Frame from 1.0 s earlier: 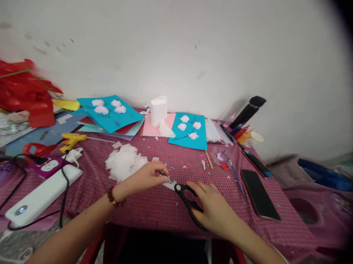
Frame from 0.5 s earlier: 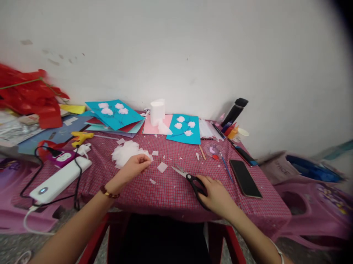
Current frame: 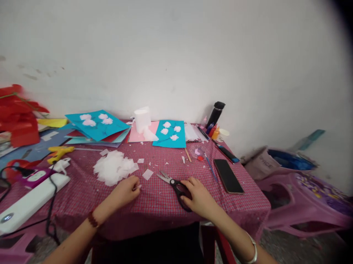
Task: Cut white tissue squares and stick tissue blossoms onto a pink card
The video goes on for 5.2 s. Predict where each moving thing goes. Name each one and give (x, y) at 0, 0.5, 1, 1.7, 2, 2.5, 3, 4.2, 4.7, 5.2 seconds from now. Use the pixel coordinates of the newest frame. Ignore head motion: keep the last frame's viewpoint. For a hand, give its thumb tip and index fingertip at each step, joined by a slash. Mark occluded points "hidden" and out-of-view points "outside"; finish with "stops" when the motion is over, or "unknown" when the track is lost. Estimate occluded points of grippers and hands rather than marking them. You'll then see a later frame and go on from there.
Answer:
left hand: (138, 186)/(135, 189) (129, 188)/(128, 191) (127, 197)/(128, 200) (126, 196)/(127, 200) (124, 197)/(126, 200) stops
right hand: (184, 195)/(181, 182) (186, 160)/(181, 161) (184, 154)/(180, 154) (166, 163)/(166, 164) (164, 161)/(164, 163) (149, 166)/(149, 166) (157, 165)/(157, 166) (143, 143)/(143, 145) (131, 145)/(130, 146) (131, 144)/(131, 146)

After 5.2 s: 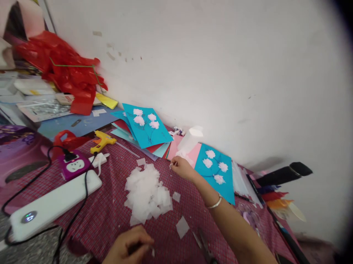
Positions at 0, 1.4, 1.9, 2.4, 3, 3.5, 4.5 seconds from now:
white tissue sheet: (185, 156) (185, 156) (184, 160) (230, 221) (230, 242) (226, 239) (226, 240)
small white tissue square: (183, 227) (183, 227) (183, 227) (183, 227) (184, 226) (175, 191) hidden
left hand: (151, 245)/(153, 249) (183, 138)/(181, 141) (183, 153)/(179, 151) (230, 220)/(223, 205) (190, 229)/(194, 223) (183, 197)/(184, 196) (162, 185)/(167, 168)
right hand: (173, 166)/(171, 167) (234, 241)/(228, 238) (236, 239)/(230, 236) (253, 242)/(233, 217) (239, 234)/(233, 223) (233, 231)/(227, 222) (234, 233)/(226, 224)

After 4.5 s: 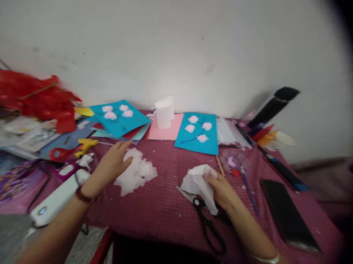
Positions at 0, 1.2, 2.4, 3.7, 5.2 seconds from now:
black-handled scissors: (202, 213) (202, 213) (207, 211) (248, 223) (248, 223)
white tissue sheet: (200, 183) (191, 187) (176, 172) (183, 202) (186, 193)
left hand: (134, 160)/(137, 145) (177, 179)/(176, 178) (170, 176)/(168, 178) (161, 228)/(173, 219) (172, 200)/(171, 199)
right hand: (203, 176)/(201, 172) (204, 178)/(199, 178) (210, 217)/(204, 205) (195, 185)/(190, 178) (201, 197)/(202, 204)

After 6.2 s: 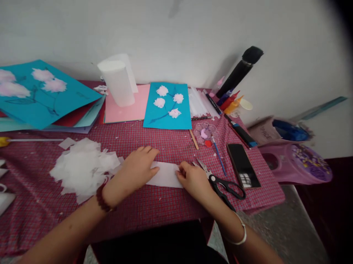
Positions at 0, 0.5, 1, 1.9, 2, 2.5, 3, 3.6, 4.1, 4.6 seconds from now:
black-handled scissors: (217, 183) (217, 183) (217, 183) (217, 183) (217, 183) (217, 183) (218, 186) (191, 216) (176, 219) (173, 220)
white tissue sheet: (165, 175) (171, 179) (153, 196) (154, 195) (155, 200) (150, 185) (127, 176) (113, 179) (114, 186) (123, 198)
left hand: (156, 167)/(157, 157) (157, 173)/(157, 176) (134, 193)/(140, 191) (157, 192)/(158, 187) (158, 196)/(157, 190) (156, 190)/(154, 183) (129, 180)/(122, 179) (110, 188)/(102, 189) (104, 194)/(95, 197) (112, 195)/(115, 185)
right hand: (179, 172)/(180, 173) (183, 178)/(186, 152) (164, 185)/(165, 188) (161, 180)/(169, 181) (167, 173)/(172, 181) (160, 195)/(164, 193) (228, 203)/(224, 186) (203, 252)/(180, 207) (193, 241)/(166, 219) unknown

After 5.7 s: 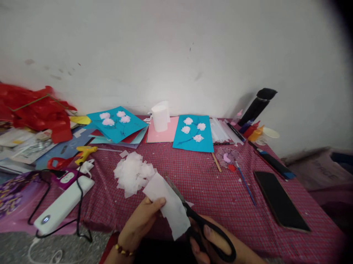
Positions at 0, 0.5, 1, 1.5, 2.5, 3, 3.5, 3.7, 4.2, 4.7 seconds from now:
black-handled scissors: (193, 217) (191, 214) (189, 211) (212, 195) (215, 194) stops
white tissue sheet: (167, 205) (170, 212) (165, 204) (159, 195) (180, 194) (187, 161) (188, 160) (188, 160) (186, 154) (174, 193)
left hand: (166, 199)/(168, 195) (168, 205)/(171, 199) (169, 204)/(170, 198) (165, 201)/(165, 190) (164, 195)/(170, 182) (174, 158)/(174, 152) (176, 153)/(177, 157) (178, 153)/(178, 154) (177, 158)/(178, 156) (164, 193)/(165, 185)
right hand: (204, 226)/(188, 239) (207, 221)/(184, 236) (204, 219)/(184, 227) (221, 205)/(216, 188) (192, 194)/(194, 190) (196, 165)/(197, 163) (195, 164)/(196, 161) (195, 164)/(196, 160) (202, 160)/(205, 150) (191, 190)/(182, 189)

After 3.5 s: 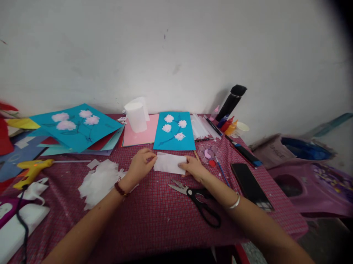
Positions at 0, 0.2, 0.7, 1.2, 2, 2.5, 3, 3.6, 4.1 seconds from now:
black-handled scissors: (195, 197) (195, 197) (195, 197) (195, 197) (195, 197) (195, 197) (189, 202) (198, 201) (177, 240)
white tissue sheet: (170, 163) (170, 162) (167, 158) (154, 209) (151, 236) (141, 222) (116, 218) (91, 214) (114, 201)
left hand: (156, 157)/(157, 160) (159, 157)/(159, 157) (157, 163)/(159, 161) (142, 213)/(143, 201) (114, 244)/(116, 250) (114, 218)/(127, 201) unknown
right hand: (178, 166)/(178, 161) (178, 165)/(178, 161) (184, 162)/(186, 149) (173, 204)/(164, 200) (176, 221)/(176, 229) (171, 223)/(162, 229) (189, 211)/(182, 208) (210, 210)/(200, 194) (202, 257)/(172, 228)

